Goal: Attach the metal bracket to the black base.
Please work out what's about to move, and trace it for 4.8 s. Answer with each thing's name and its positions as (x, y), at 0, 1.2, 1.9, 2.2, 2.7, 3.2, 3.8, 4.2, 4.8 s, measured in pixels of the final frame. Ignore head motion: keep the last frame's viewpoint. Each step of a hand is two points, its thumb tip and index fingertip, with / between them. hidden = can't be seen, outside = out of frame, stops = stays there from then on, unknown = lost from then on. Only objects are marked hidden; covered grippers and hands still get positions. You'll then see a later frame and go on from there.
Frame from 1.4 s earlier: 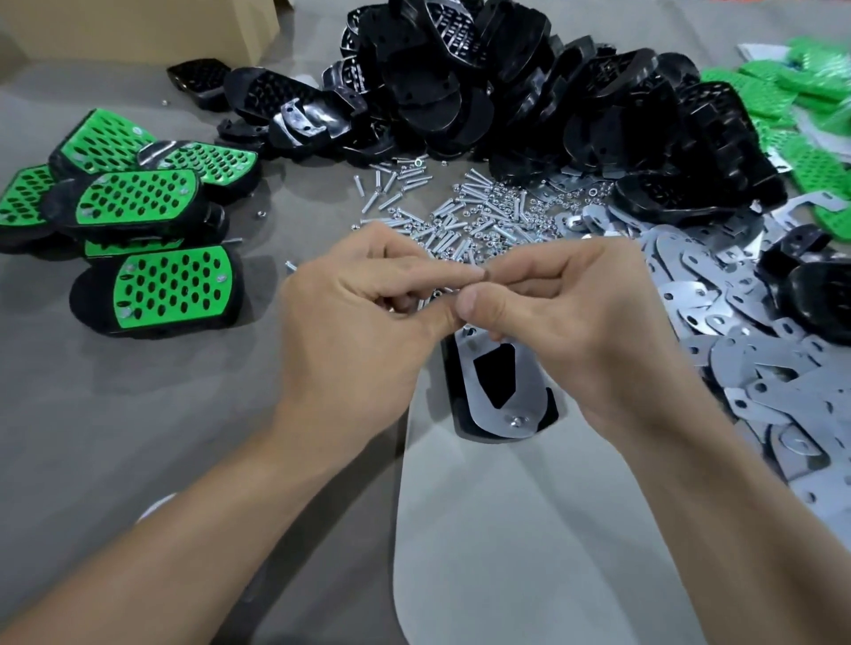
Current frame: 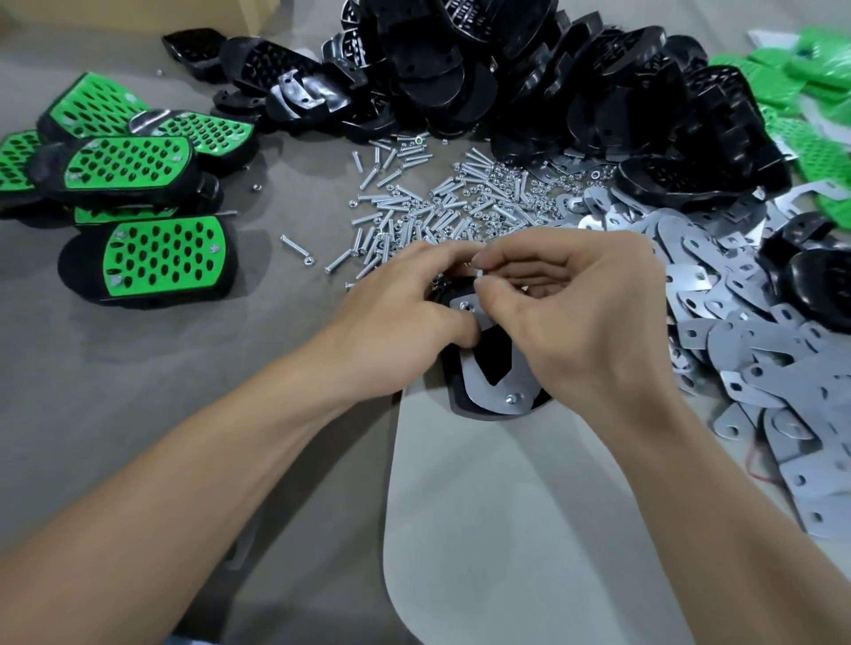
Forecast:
black base with metal plate and green pad: (495, 352) (492, 352) (493, 348) (493, 348) (493, 348) (494, 349) (499, 329) (499, 322) (495, 315)
left hand: (478, 335)/(506, 253) (480, 349)/(485, 264) (479, 346)/(487, 258) (476, 343)/(488, 257) (478, 344)/(489, 257) (474, 341)/(486, 257) (478, 323)/(465, 253) (487, 362)/(499, 257) (506, 347)/(471, 274)
right hand: (487, 281)/(474, 263) (450, 319)/(467, 309) (488, 267)/(502, 317) (498, 264)/(506, 322) (497, 264)/(501, 326) (485, 292)/(470, 322) (540, 213)/(501, 217) (489, 212)/(481, 217) (573, 200)/(560, 214)

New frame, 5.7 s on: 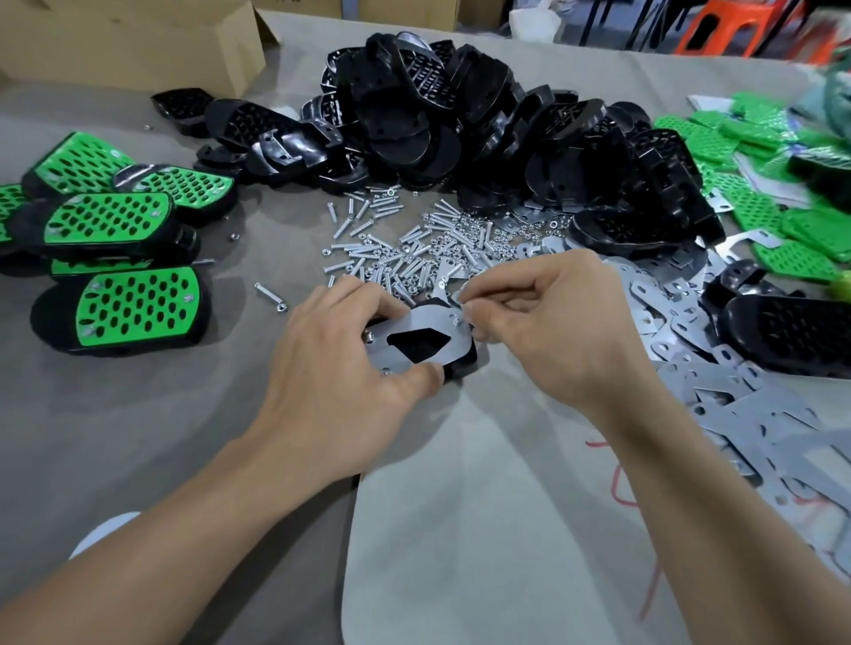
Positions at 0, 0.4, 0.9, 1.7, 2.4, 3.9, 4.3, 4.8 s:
right hand: (471, 310)/(461, 301) (450, 314)/(458, 325) (468, 310)/(458, 321) (474, 283)/(507, 338) (471, 326)/(460, 317) (488, 319)/(486, 325) (488, 326)/(482, 330) (475, 335)/(460, 326)

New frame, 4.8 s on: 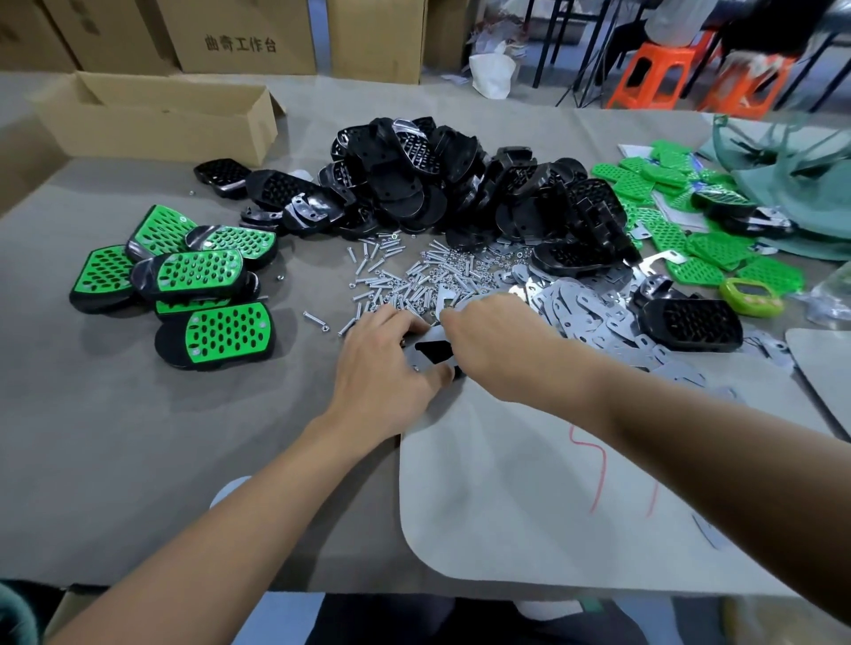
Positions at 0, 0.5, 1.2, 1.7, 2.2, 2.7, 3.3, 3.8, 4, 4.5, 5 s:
black base with metal plate and green pad: (433, 351) (439, 353) (438, 354) (438, 353) (436, 354) (437, 355) (444, 359) (449, 351) (443, 351) (449, 336) (461, 332)
left hand: (457, 367)/(427, 340) (452, 372)/(427, 338) (455, 372)/(429, 336) (456, 371)/(430, 335) (456, 373)/(428, 337) (454, 374)/(428, 339) (450, 381)/(441, 335) (453, 351)/(453, 341) (446, 346)/(451, 336) (460, 344)/(463, 342) (464, 353)/(462, 317)
right hand: (471, 338)/(460, 332) (485, 341)/(478, 344) (484, 338)/(479, 335) (486, 344)/(479, 340) (486, 350)/(473, 340) (484, 343)/(485, 350) (466, 338)/(471, 331) (466, 374)/(453, 354) (455, 379)/(445, 360) (478, 335)/(487, 333) (486, 325)/(484, 348)

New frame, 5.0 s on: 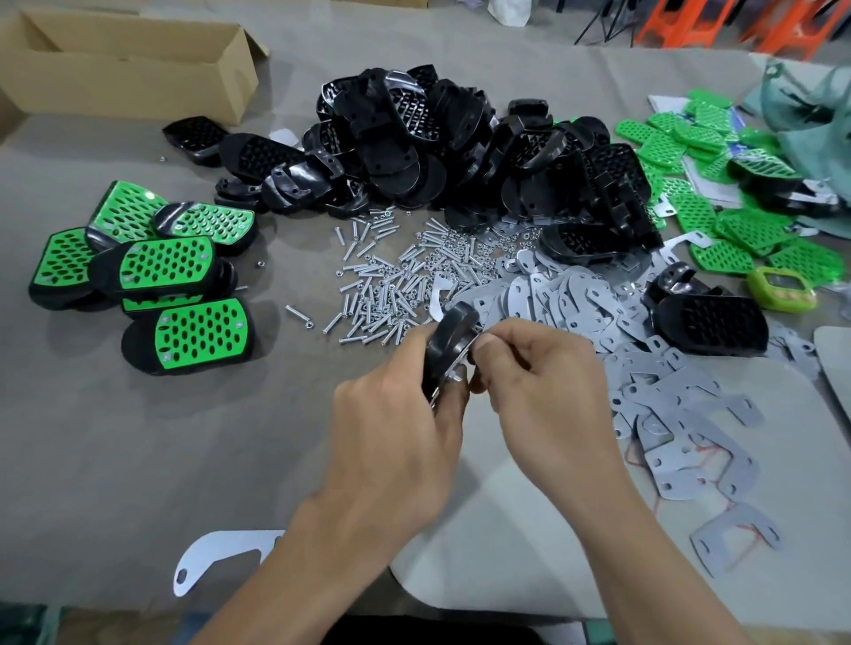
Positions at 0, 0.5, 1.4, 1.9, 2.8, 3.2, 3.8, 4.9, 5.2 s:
black base with metal plate and green pad: (451, 351) (452, 361) (450, 370) (453, 365) (429, 348) (453, 356) (457, 349) (448, 352) (455, 383)
left hand: (453, 373)/(451, 334) (480, 377)/(467, 332) (463, 390)/(453, 353) (451, 379)/(457, 344) (434, 361)/(431, 365) (457, 385)/(472, 342) (463, 371)/(460, 319) (457, 348)/(440, 284) (438, 344)/(453, 325)
right hand: (479, 343)/(475, 372) (481, 348)/(471, 365) (473, 362)/(465, 376) (472, 373)/(460, 371) (468, 358)/(462, 374) (473, 370)/(474, 379) (475, 356)/(469, 373) (479, 343)/(455, 347) (480, 363)/(454, 346)

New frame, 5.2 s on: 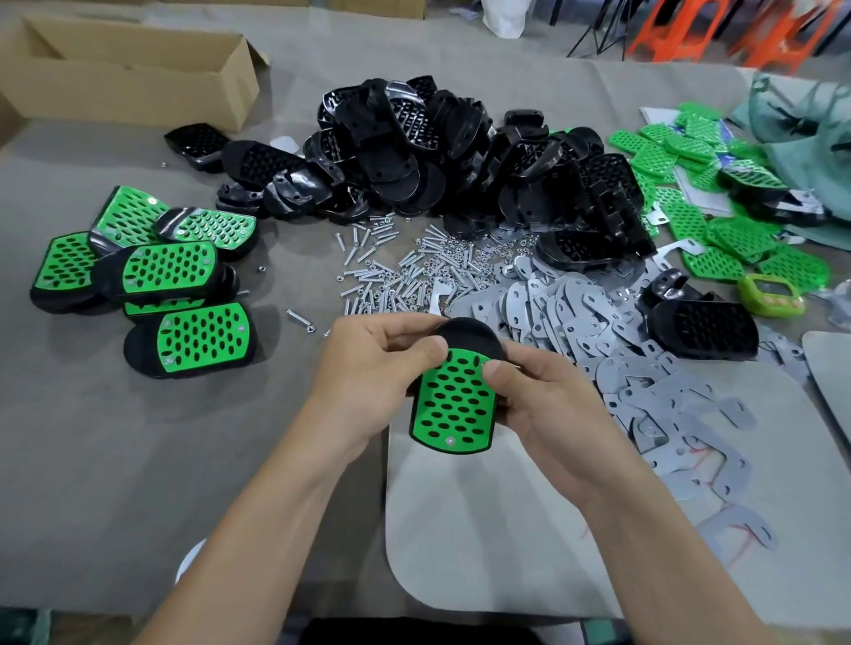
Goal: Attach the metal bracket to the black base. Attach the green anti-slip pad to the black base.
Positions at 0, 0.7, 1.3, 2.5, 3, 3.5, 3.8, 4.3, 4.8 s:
black base with metal plate and green pad: (456, 386) (444, 338) (299, 246) (171, 250) stops
black perforated base: hidden hidden hidden hidden hidden (511, 267) (510, 325) (497, 362) (490, 356)
left hand: (439, 347)/(454, 328) (422, 375)/(426, 336) (228, 312)/(223, 287) (402, 235)/(415, 251) (425, 226)/(438, 218) (512, 285)/(501, 238) (487, 292)/(510, 292) (480, 327)/(475, 329) (469, 320)/(481, 332)
right hand: (481, 366)/(455, 349) (475, 343)/(468, 306) (284, 236)/(285, 204) (460, 191)/(457, 158) (451, 202)/(450, 179) (564, 238)/(522, 259) (544, 309)/(520, 322) (518, 354)/(516, 369) (622, 309)/(607, 280)

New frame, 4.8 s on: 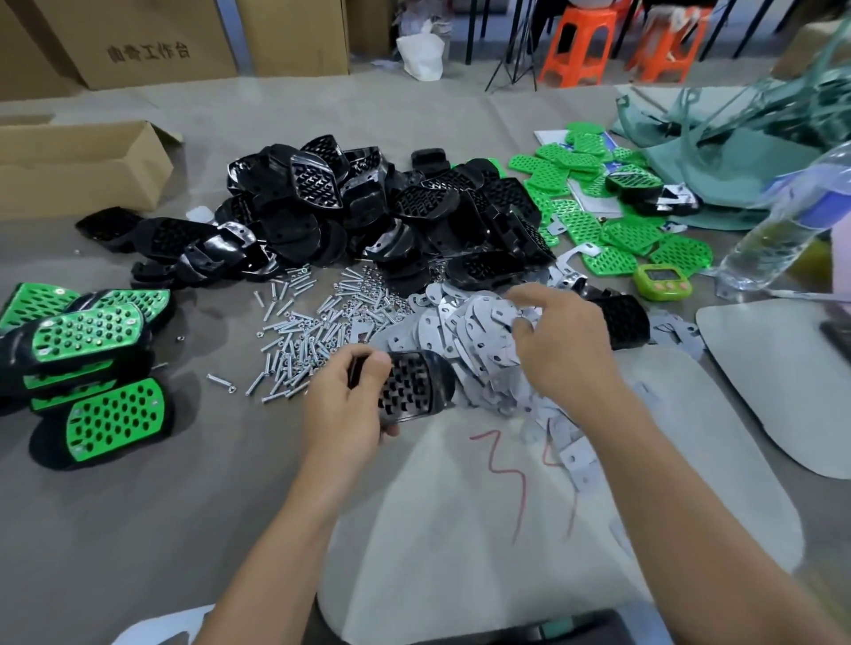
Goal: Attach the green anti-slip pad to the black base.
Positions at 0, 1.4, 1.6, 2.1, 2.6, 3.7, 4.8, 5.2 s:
black perforated base: (403, 386) (418, 394) (419, 394) (400, 384) (394, 404) (397, 393) (421, 363) (438, 328)
flat metal bracket: hidden (523, 250) (493, 291) (419, 347) (401, 363) (485, 438) stops
flat metal bracket: (576, 254) (576, 254) (576, 254) (576, 254) (576, 254) (576, 254) (583, 209) (585, 194)
glossy black plastic base: hidden hidden hidden (540, 240) (540, 240) (540, 240) (551, 236) (565, 254)
left hand: (378, 355)/(389, 365) (400, 360)/(403, 364) (400, 361)/(403, 365) (372, 359)/(380, 357) (384, 362)/(398, 345) (397, 408)/(377, 340) (406, 351)/(410, 312) (428, 318)/(434, 283)
right hand: (520, 319)/(503, 295) (553, 262)/(560, 263) (530, 286)/(527, 277) (445, 349)/(421, 337) (420, 380)/(405, 371) (479, 386)/(452, 379) (588, 242)/(576, 218) (592, 236)/(588, 230)

